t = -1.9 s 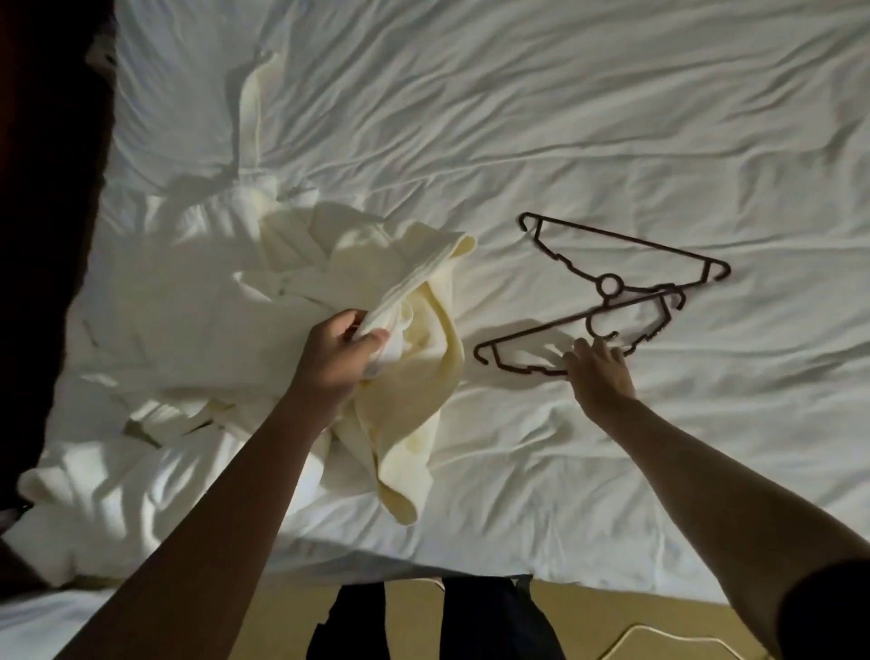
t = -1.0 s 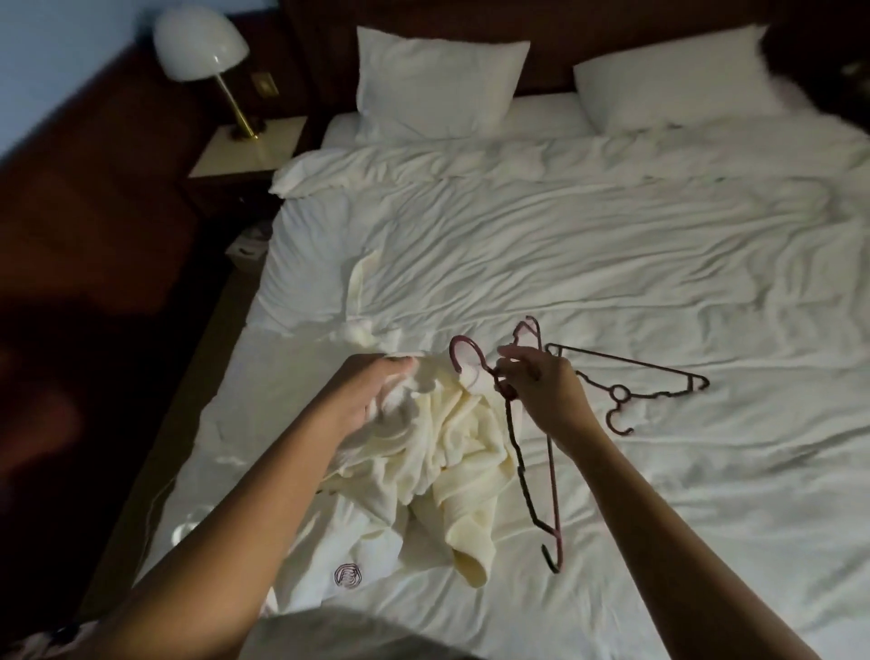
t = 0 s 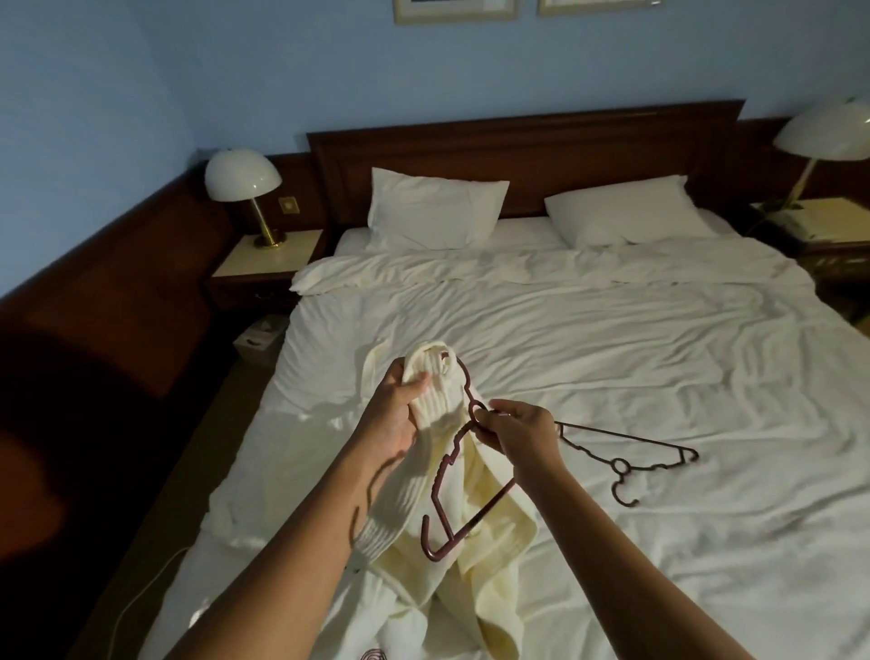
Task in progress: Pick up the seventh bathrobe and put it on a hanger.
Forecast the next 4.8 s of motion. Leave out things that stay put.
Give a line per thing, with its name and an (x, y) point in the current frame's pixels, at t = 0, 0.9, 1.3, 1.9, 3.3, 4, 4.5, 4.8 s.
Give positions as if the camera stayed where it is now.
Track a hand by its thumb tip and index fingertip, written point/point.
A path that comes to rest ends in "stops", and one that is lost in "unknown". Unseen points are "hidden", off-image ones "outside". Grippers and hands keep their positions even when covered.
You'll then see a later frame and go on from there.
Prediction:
white bathrobe with belt: (428, 524) (440, 525) (441, 522) (427, 441) (423, 395) (372, 367) (417, 300) (411, 332)
dark red plastic hanger: (476, 456) (473, 457) (458, 412) (464, 319) (473, 246) (341, 209) (379, 100) (409, 181)
left hand: (431, 378)/(435, 362) (451, 383)/(451, 369) (458, 400)/(454, 365) (406, 335)/(386, 274) (414, 250)/(399, 263) (263, 174)/(252, 173) (312, 93)/(291, 129) (345, 161)/(312, 186)
right hand: (477, 414)/(488, 408) (467, 407)/(479, 401) (467, 374)/(472, 368) (457, 225)/(461, 257) (482, 129)/(475, 169) (484, 251)/(487, 272) (443, 188)/(454, 216) (458, 185)/(472, 146)

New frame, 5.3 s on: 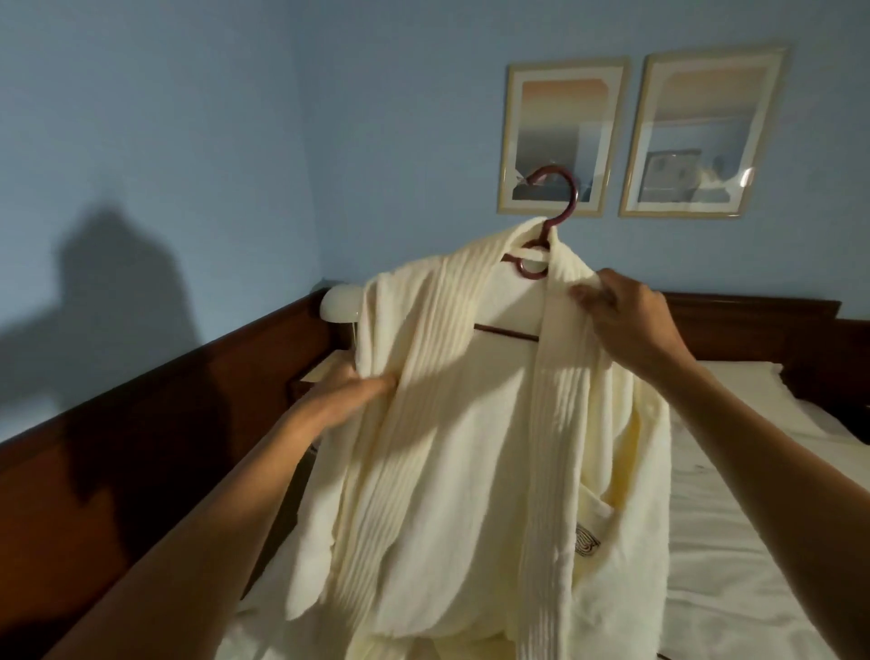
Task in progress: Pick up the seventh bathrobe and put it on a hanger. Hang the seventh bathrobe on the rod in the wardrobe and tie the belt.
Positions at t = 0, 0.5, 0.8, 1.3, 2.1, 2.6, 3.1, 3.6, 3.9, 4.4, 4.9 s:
white bathrobe with belt: (483, 463) (521, 453) (554, 415) (619, 371) (433, 404) outside hidden hidden hidden hidden hidden
dark red plastic hanger: (527, 283) (589, 273) (594, 216) (658, 121) (495, 255) outside hidden hidden hidden hidden hidden
left hand: (409, 377)/(398, 345) (416, 412)/(417, 391) (436, 420)/(381, 356) (583, 385)/(545, 358) (333, 365)/(274, 292) unknown
right hand: (578, 287)/(592, 308) (643, 274)/(653, 289) (647, 215)/(652, 243) (727, 124)/(715, 161) (533, 296)/(538, 307) outside unknown

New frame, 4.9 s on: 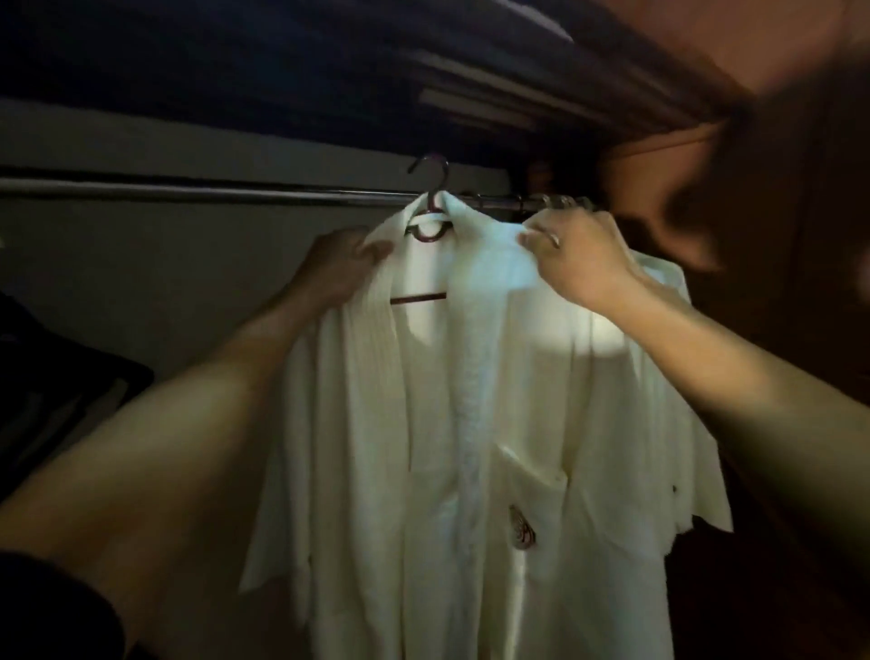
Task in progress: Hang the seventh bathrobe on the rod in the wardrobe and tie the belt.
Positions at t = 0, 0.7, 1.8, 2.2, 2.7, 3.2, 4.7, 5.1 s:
white bathrobe with belt: (455, 442) (442, 423) (423, 445) (422, 460) (424, 466) (431, 454) (421, 437) (438, 454)
dark red plastic hanger: (427, 248) (409, 273) (412, 276) (412, 276) (412, 276) (412, 276) (431, 274) (423, 276)
left hand: (388, 245)/(380, 254) (415, 286)/(388, 261) (382, 351)/(371, 320) (390, 389)/(392, 365) (408, 488)/(403, 469) (469, 318)/(450, 330) (313, 307)/(306, 300) (484, 366)/(484, 359)
right hand: (526, 231)/(528, 249) (427, 280)/(441, 252) (466, 310)/(460, 250) (489, 391)/(491, 336) (467, 523)/(467, 521) (520, 331)/(538, 356) (521, 285)/(517, 279) (506, 346)/(521, 296)

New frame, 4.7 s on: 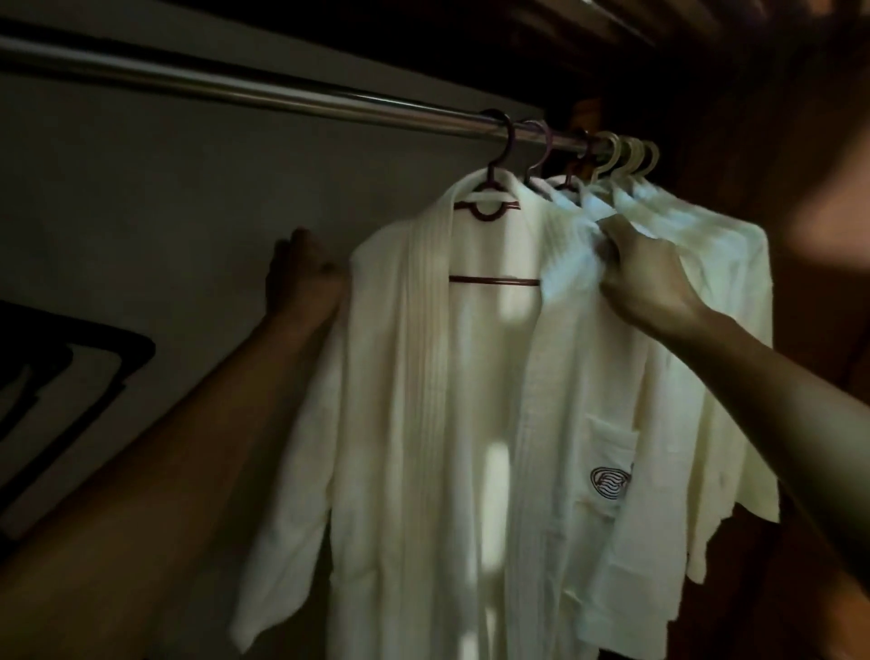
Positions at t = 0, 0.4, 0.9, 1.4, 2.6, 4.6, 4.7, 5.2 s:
white bathrobe with belt: (469, 429) (494, 451) (497, 473) (380, 485) (480, 479) (500, 464) (495, 463) (467, 482)
left hand: (331, 265)/(320, 256) (553, 347)/(549, 336) (509, 530)/(475, 436) (360, 595)/(316, 555) (543, 604)/(510, 572) outside outside outside
right hand: (605, 245)/(596, 237) (585, 322)/(605, 259) (542, 462)/(556, 417) outside/(425, 640) outside/(624, 646) (546, 562)/(554, 506) (541, 554)/(563, 494) outside

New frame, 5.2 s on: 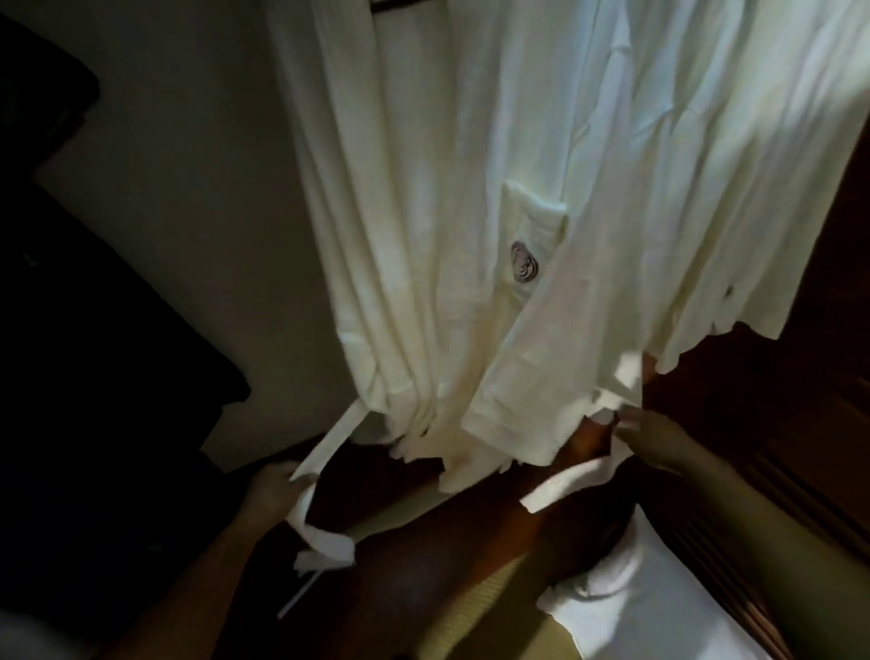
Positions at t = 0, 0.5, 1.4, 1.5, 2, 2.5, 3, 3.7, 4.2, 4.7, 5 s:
white bathrobe with belt: (455, 259) (437, 298) (435, 287) (437, 288) (438, 293) (432, 289) (441, 293) (446, 286) (440, 286) (433, 288) (430, 285)
left hand: (315, 479)/(309, 487) (480, 534)/(476, 486) (473, 480)/(451, 459) (450, 475)/(448, 455) (438, 461)/(455, 442) (451, 462)/(464, 465) (438, 418)/(454, 410) (452, 424)/(469, 421) (475, 476)/(457, 471) (436, 481)/(423, 463) (444, 462)/(437, 445)
right hand: (618, 429)/(615, 431) (476, 506)/(468, 468) (511, 446)/(488, 448) (514, 440)/(494, 446) (485, 493)/(479, 514) (474, 423)/(456, 414) (463, 418)/(456, 411) (477, 428)/(483, 426) (441, 453)/(450, 454) (606, 350)/(596, 357) (483, 463)/(488, 439)

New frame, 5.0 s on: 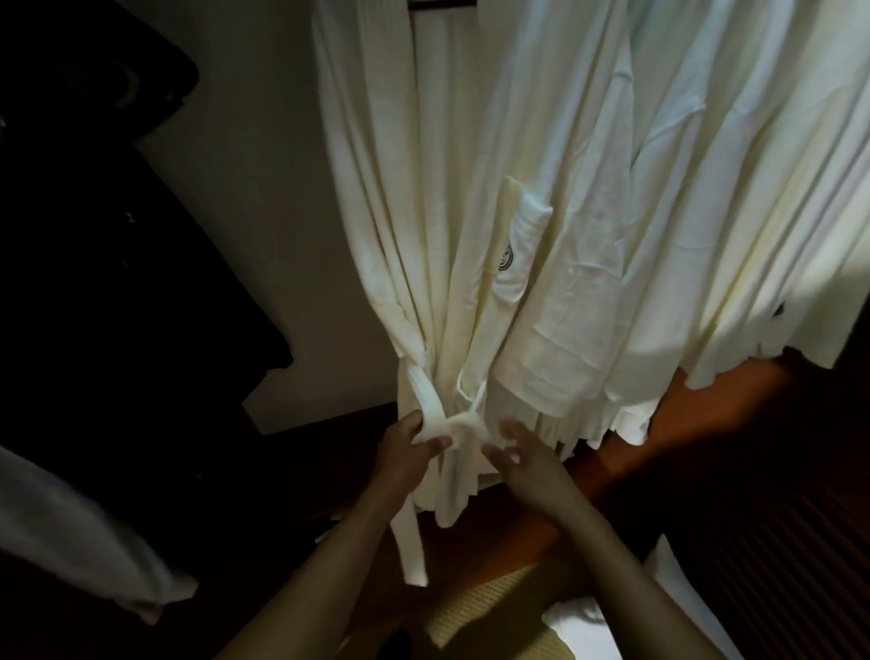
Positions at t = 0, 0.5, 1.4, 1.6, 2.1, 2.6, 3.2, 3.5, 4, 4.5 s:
white bathrobe with belt: (455, 272) (445, 261) (454, 244) (454, 240) (450, 249) (455, 244) (464, 240) (460, 244) (475, 237) (476, 228)
left hand: (450, 440)/(446, 424) (407, 408)/(420, 412) (423, 305)/(413, 305) (392, 296)/(393, 304) (431, 394)/(437, 375) (440, 351)/(448, 361) (444, 344)/(450, 359) (435, 370)/(443, 347) (436, 325)/(441, 319) (439, 336)/(449, 331)
right hand: (485, 444)/(495, 425) (468, 320)/(469, 335) (443, 374)/(450, 359) (470, 383)/(479, 366) (439, 380)/(451, 361) (447, 332)/(473, 334) (502, 295)/(523, 297) (481, 335)/(487, 359) (492, 325)/(490, 339) (486, 281)/(494, 286)

